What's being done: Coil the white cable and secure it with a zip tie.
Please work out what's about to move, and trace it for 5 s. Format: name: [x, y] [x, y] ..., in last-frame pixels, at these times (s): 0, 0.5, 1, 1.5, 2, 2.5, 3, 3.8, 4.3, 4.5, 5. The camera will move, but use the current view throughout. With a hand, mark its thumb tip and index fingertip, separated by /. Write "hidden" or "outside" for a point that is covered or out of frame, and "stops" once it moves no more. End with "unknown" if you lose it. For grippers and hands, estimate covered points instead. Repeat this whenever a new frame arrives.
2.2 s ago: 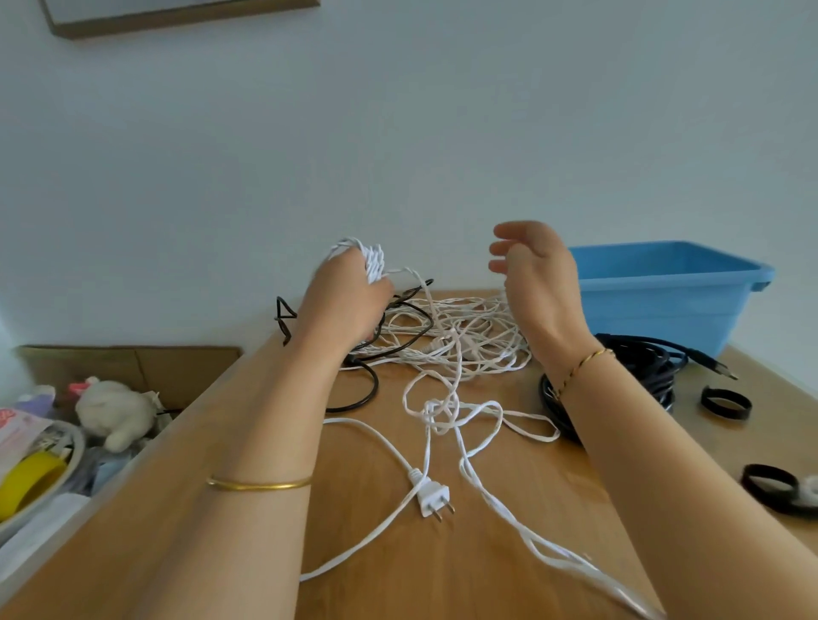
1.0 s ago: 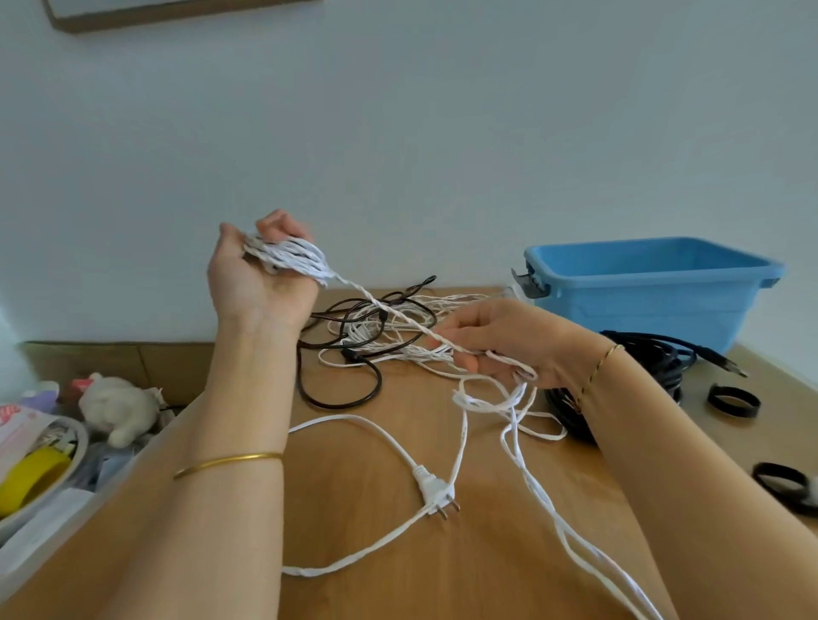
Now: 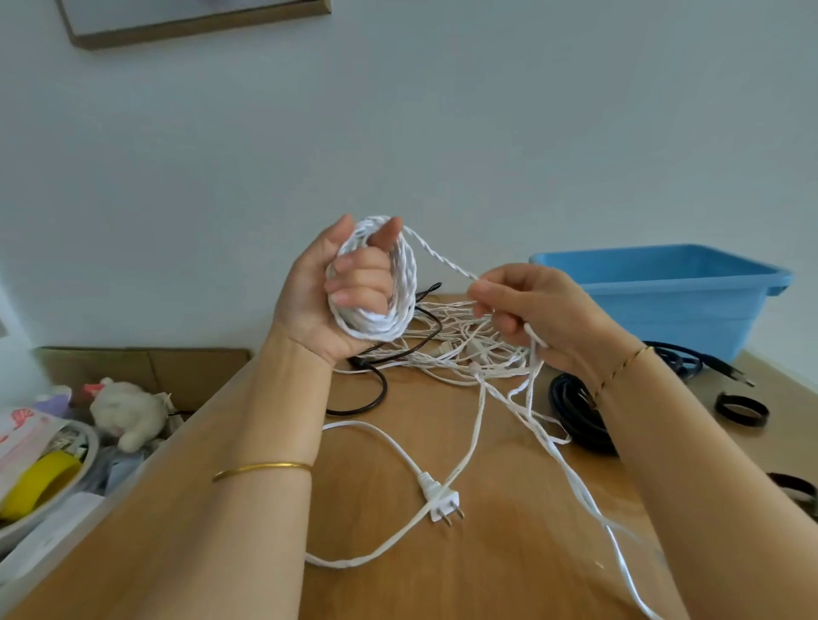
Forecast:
white twisted extension cable: [381, 281] [340, 248] [423, 290] [352, 280] [313, 145] [428, 177] [387, 191] [434, 299] [356, 258] [346, 241] [432, 332]
left hand: [379, 227]/[429, 239] [361, 231]/[366, 248] [470, 307]/[435, 327] [346, 216]/[385, 232] [262, 51]/[329, 56] [421, 60]/[496, 88] [371, 121]/[378, 143] [448, 237]/[494, 278] [327, 211]/[353, 221] [378, 237]/[379, 258] [484, 282]/[480, 320]
right hand: [471, 288]/[473, 299] [403, 328]/[415, 366] [449, 270]/[450, 280] [470, 301]/[453, 283] [526, 349]/[500, 352] [453, 239]/[436, 229] [455, 353]/[461, 363] [487, 263]/[487, 273] [438, 393]/[422, 372] [450, 366]/[422, 343] [545, 258]/[537, 232]

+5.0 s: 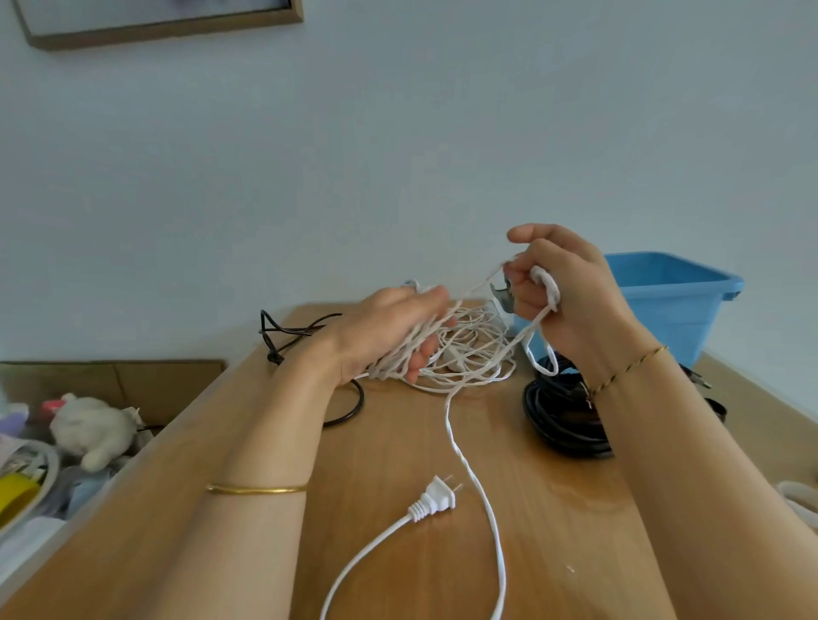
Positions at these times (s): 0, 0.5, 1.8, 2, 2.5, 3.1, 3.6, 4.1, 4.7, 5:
white twisted extension cable: [406, 343] [393, 317] [417, 323] [384, 295] [364, 268] [306, 271] [369, 269] [329, 264] [332, 276] [368, 362]
left hand: [456, 292]/[453, 329] [412, 268]/[453, 281] [435, 277]/[479, 298] [389, 236]/[439, 248] [349, 224]/[365, 240] [333, 274]/[337, 294] [375, 233]/[387, 249] [315, 222]/[328, 237] [361, 284]/[358, 301] [400, 330]/[403, 359]
right hand: [515, 268]/[507, 242] [482, 265]/[472, 301] [467, 282]/[453, 295] [410, 311]/[406, 337] [392, 363]/[398, 384] [504, 276]/[502, 308] [359, 373]/[378, 317] [412, 396]/[421, 405] [469, 237]/[465, 262] [594, 200]/[574, 211]

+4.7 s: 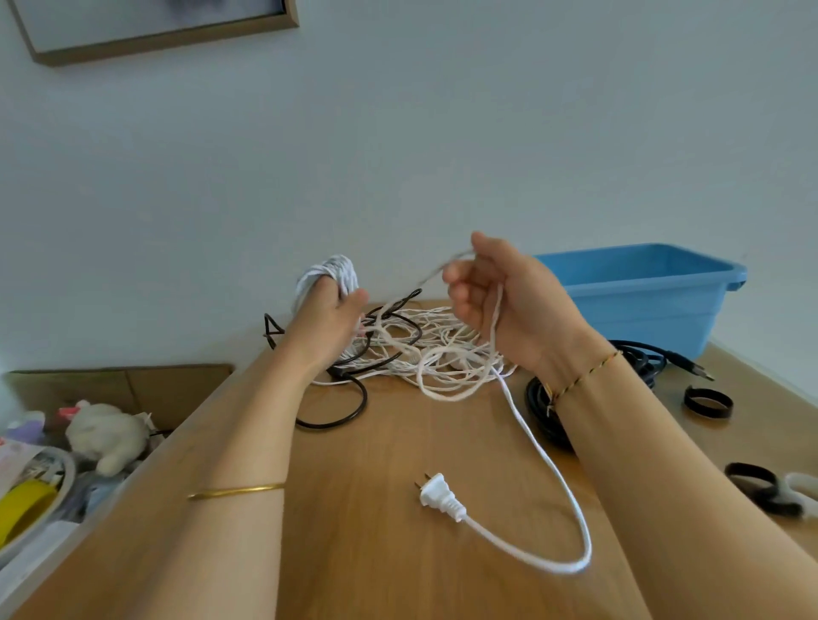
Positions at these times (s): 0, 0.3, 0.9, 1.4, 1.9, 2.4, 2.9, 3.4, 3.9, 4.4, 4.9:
white twisted extension cable: [330, 279] [368, 362] [349, 297] [331, 271] [389, 347] [358, 300] [325, 287] [404, 325] [395, 292] [355, 268] [370, 264]
left hand: [360, 285]/[357, 302] [400, 330]/[404, 359] [338, 236]/[398, 258] [293, 222]/[332, 223] [438, 290]/[447, 344] [359, 244]/[410, 267] [278, 240]/[333, 241] [415, 256]/[453, 326] [400, 236]/[415, 268] [316, 217]/[333, 241] [347, 219]/[376, 251]
right hand: [464, 235]/[460, 261] [588, 194]/[569, 205] [542, 269]/[542, 282] [382, 384]/[385, 410] [449, 295]/[442, 277] [457, 300]/[434, 288] [406, 387]/[395, 399] [445, 275]/[451, 285] [446, 248]/[431, 244] [419, 295]/[401, 286] [400, 279]/[384, 306]

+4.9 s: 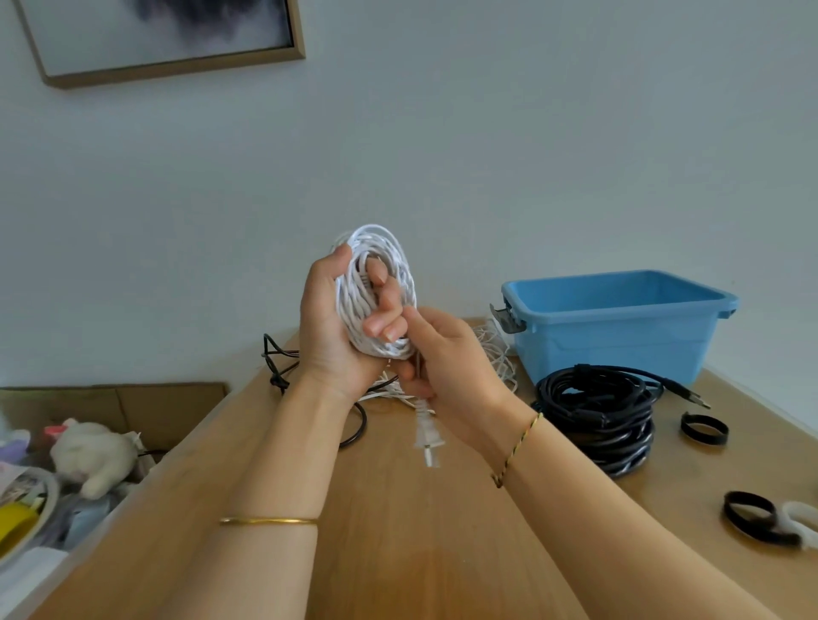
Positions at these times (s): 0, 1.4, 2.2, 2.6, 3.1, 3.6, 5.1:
white twisted extension cable: [376, 291] [490, 356] [513, 392] [521, 381] [530, 381] [530, 382] [535, 375]
left hand: [355, 248]/[383, 280] [482, 367]/[506, 350] [524, 350]/[521, 349] [514, 325]/[522, 318] [543, 317]/[556, 339] [535, 333]/[502, 365] [507, 282]/[490, 300]
right hand: [404, 305]/[388, 332] [530, 331]/[546, 353] [536, 373]/[545, 398] [563, 342]/[549, 384] [565, 342]/[542, 369] [569, 342]/[538, 332] [552, 406]/[515, 346]

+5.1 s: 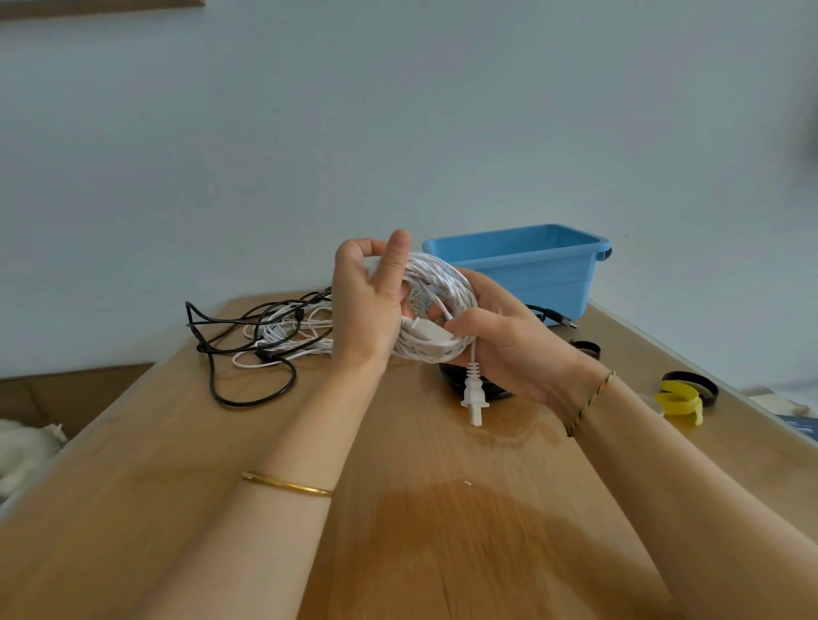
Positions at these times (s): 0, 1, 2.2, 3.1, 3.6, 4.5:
white twisted extension cable: [428, 307] [423, 311] [426, 304] [473, 319] [512, 346] [541, 345]
left hand: [398, 225]/[388, 245] [376, 228]/[366, 255] [399, 252]/[396, 286] [468, 269]/[472, 289] [526, 294]/[529, 306] [526, 287]/[506, 307]
right hand: [440, 330]/[412, 284] [412, 367]/[424, 269] [441, 342]/[433, 264] [473, 290]/[475, 303] [529, 303]/[526, 317] [649, 328]/[627, 330]

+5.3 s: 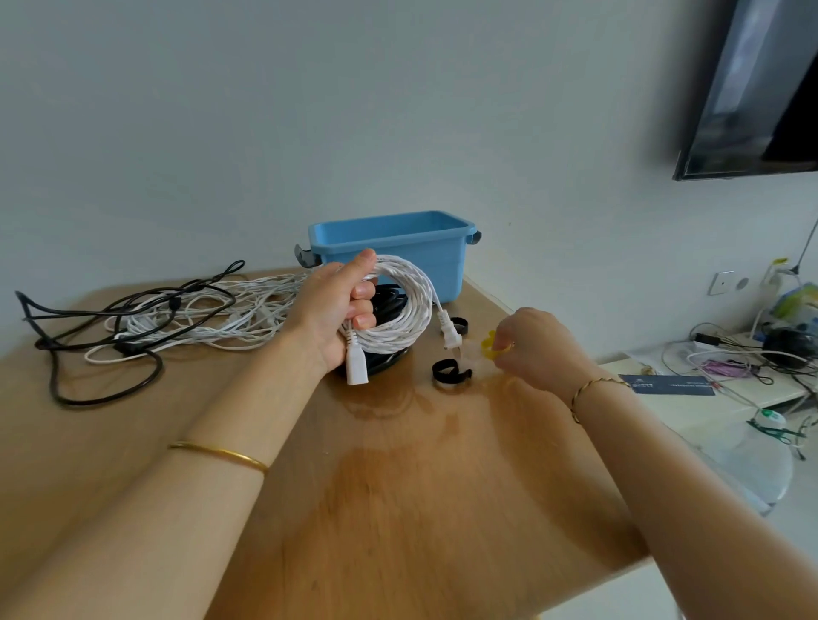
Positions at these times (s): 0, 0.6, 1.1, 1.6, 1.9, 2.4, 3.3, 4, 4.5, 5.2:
white twisted extension cable: [389, 304] [362, 292] [355, 295] [322, 295] [280, 294] [249, 295] [260, 269] [264, 268] [278, 275] [269, 283]
black velcro strap: [449, 372] [449, 372] [449, 372] [371, 386] [280, 301] [225, 268] [260, 245] [270, 243] [266, 216] [242, 217]
white velcro strap: [448, 363] [419, 357] [428, 352] [427, 351] [427, 351] [427, 351] [427, 351] hidden hidden hidden
yellow velcro strap: [493, 345] [469, 348] [448, 350] [457, 351] stops
left hand: [373, 252]/[361, 271] [338, 237]/[333, 255] [331, 241]/[328, 259] [297, 242]/[290, 262] [257, 240]/[250, 262] [239, 220]/[245, 241] [263, 213]/[254, 194] [266, 219]/[250, 211] [290, 232]/[277, 227] [277, 236]/[261, 195]
right hand: [502, 350]/[493, 345] [435, 358]/[442, 365] [441, 347]/[446, 332] [371, 390]/[377, 396] [303, 301]/[279, 302] [263, 281]/[254, 279] [298, 239]/[297, 259] [279, 235]/[279, 206] [319, 248]/[311, 240] [295, 249]/[296, 247]

